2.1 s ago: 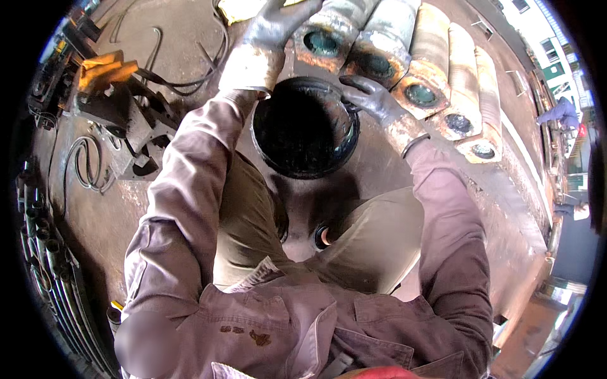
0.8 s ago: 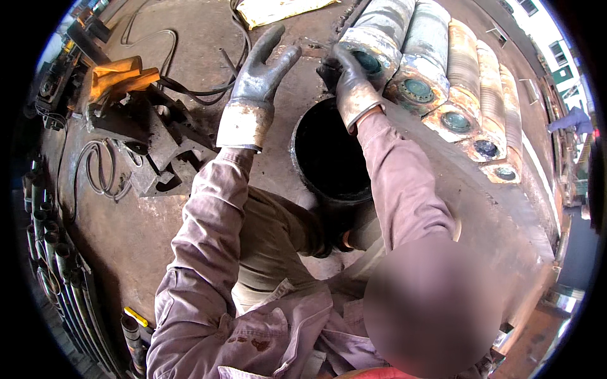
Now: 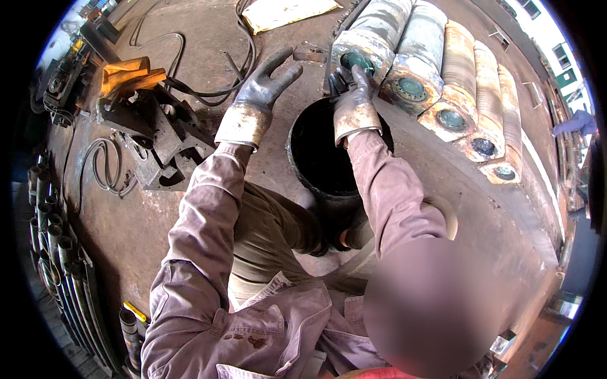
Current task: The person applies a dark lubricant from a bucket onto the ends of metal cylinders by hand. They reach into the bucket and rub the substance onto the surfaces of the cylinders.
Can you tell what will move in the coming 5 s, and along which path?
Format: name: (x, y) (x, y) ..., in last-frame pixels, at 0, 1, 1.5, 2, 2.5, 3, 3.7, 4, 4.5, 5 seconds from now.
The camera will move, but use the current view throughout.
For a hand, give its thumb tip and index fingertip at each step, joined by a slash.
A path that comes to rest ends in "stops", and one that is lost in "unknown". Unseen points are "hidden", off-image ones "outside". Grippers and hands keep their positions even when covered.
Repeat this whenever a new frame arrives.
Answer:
left hand: (300, 84)/(294, 56) (314, 74)/(312, 57) (307, 79)/(310, 58) (315, 77)/(308, 58) (338, 54)/(331, 39) (279, 12)/(278, 7) (284, 48)/(278, 32) (289, 47)/(284, 32) (295, 56)/(282, 36) (288, 53)/(277, 39)
right hand: (360, 66)/(356, 64) (355, 56)/(370, 46) (349, 110)/(341, 90) (372, 220)/(368, 211) (381, 195)/(370, 182) (367, 116)/(364, 95) (338, 75)/(346, 71) (349, 76)/(356, 61) (354, 130)/(345, 126) (300, 175)/(301, 170)

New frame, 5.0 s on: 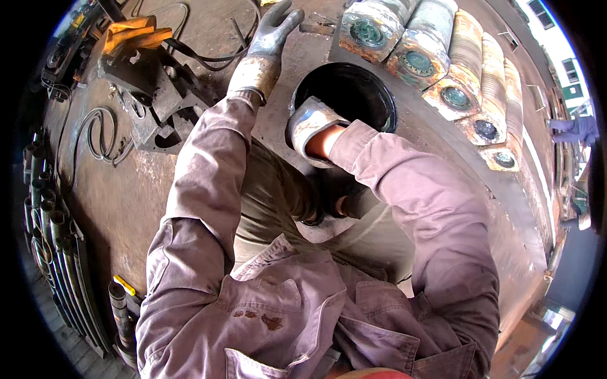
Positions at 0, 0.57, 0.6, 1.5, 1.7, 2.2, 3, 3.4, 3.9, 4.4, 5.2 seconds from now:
left hand: (301, 13)/(289, 2) (299, 13)/(289, 2) (298, 12)/(288, 1) (312, 23)/(307, 10) (312, 23)/(307, 8) (292, 11)/(295, 3) (290, 13)/(292, 3) (295, 14)/(296, 4) (295, 17)/(297, 7) (305, 18)/(305, 7) (332, 25)/(325, 11)
right hand: (302, 135)/(304, 131) (344, 164)/(343, 158) (341, 165)/(341, 158) (417, 128)/(405, 124) (427, 133)/(419, 127) (352, 43)/(351, 46) (342, 49)/(347, 46) (345, 41)/(362, 35) (355, 55)/(365, 46) (385, 102)/(376, 79) (398, 78)/(389, 79)

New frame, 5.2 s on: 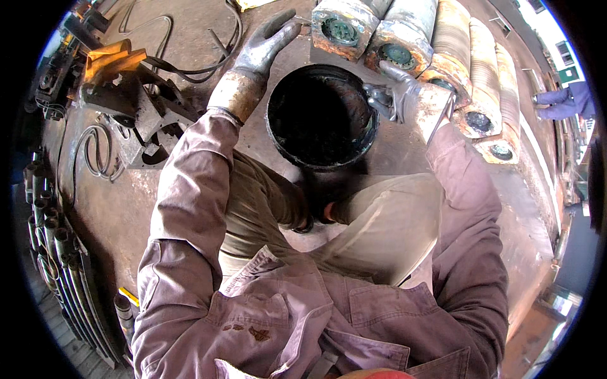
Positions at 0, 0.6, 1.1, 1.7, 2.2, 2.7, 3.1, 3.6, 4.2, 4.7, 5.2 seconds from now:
left hand: (295, 27)/(292, 12) (299, 26)/(296, 10) (303, 32)/(297, 14) (296, 31)/(290, 13) (289, 28)/(290, 11) (282, 28)/(282, 13) (282, 27)/(284, 14) (287, 25)/(286, 12) (285, 19)/(290, 5) (329, 24)/(332, 8) (324, 28)/(324, 13)
right hand: (379, 75)/(370, 77) (395, 108)/(388, 94) (425, 134)/(408, 125) (362, 79)/(363, 64) (363, 79)/(368, 60) (354, 85)/(359, 78) (304, 47)/(314, 54) (328, 19)/(323, 19) (360, 132)/(344, 108) (410, 151)/(397, 133) (378, 124)/(368, 114)

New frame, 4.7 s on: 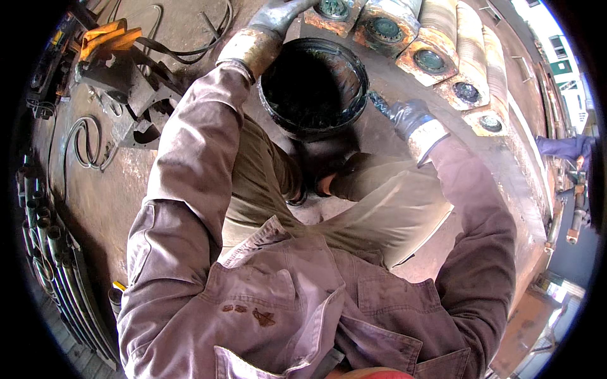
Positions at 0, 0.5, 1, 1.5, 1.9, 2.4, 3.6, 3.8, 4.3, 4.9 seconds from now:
right hand: (402, 120)/(388, 103) (370, 91)/(359, 84) (342, 38)/(340, 35) (325, 17)/(311, 14) (308, 10)/(305, 10) (316, 28)/(319, 17) (325, 33)/(327, 16) (333, 58)/(320, 41) (314, 69)/(308, 63) (310, 35)/(301, 31)

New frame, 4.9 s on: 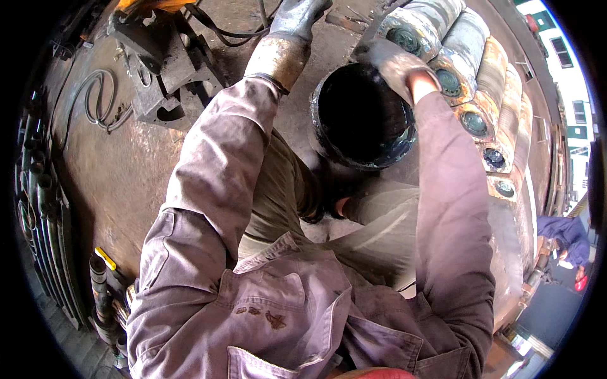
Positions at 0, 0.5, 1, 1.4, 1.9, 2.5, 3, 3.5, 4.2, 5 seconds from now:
left hand: outside outside outside outside outside outside outside (352, 2)/outside (356, 4)/outside (368, 9)/outside
right hand: (369, 61)/(361, 53) (396, 94)/(387, 85) (409, 60)/(391, 47) (397, 47)/(387, 41) (396, 45)/(390, 36) (376, 49)/(401, 45) (368, 53)/(391, 48) (366, 56)/(381, 40) (394, 93)/(395, 67) (442, 90)/(430, 79)

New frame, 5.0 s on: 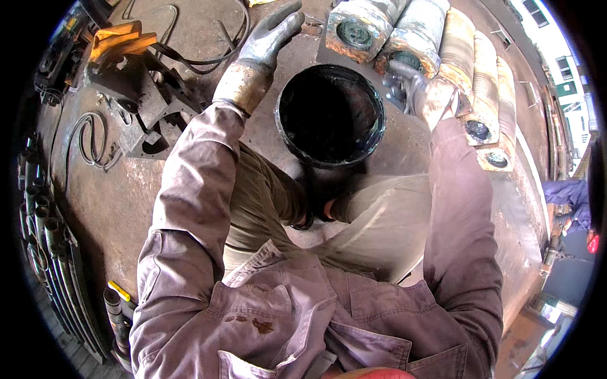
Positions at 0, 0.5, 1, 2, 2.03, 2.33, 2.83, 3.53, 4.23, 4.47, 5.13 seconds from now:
right hand: (404, 72)/(392, 64) (393, 98)/(383, 90) (402, 98)/(384, 91) (366, 80)/(370, 73) (365, 80)/(369, 74) (352, 74)/(361, 67) (352, 81)/(362, 69) (340, 47)/(357, 39) (334, 56)/(348, 39) (349, 64)/(360, 51) (356, 86)/(364, 64)

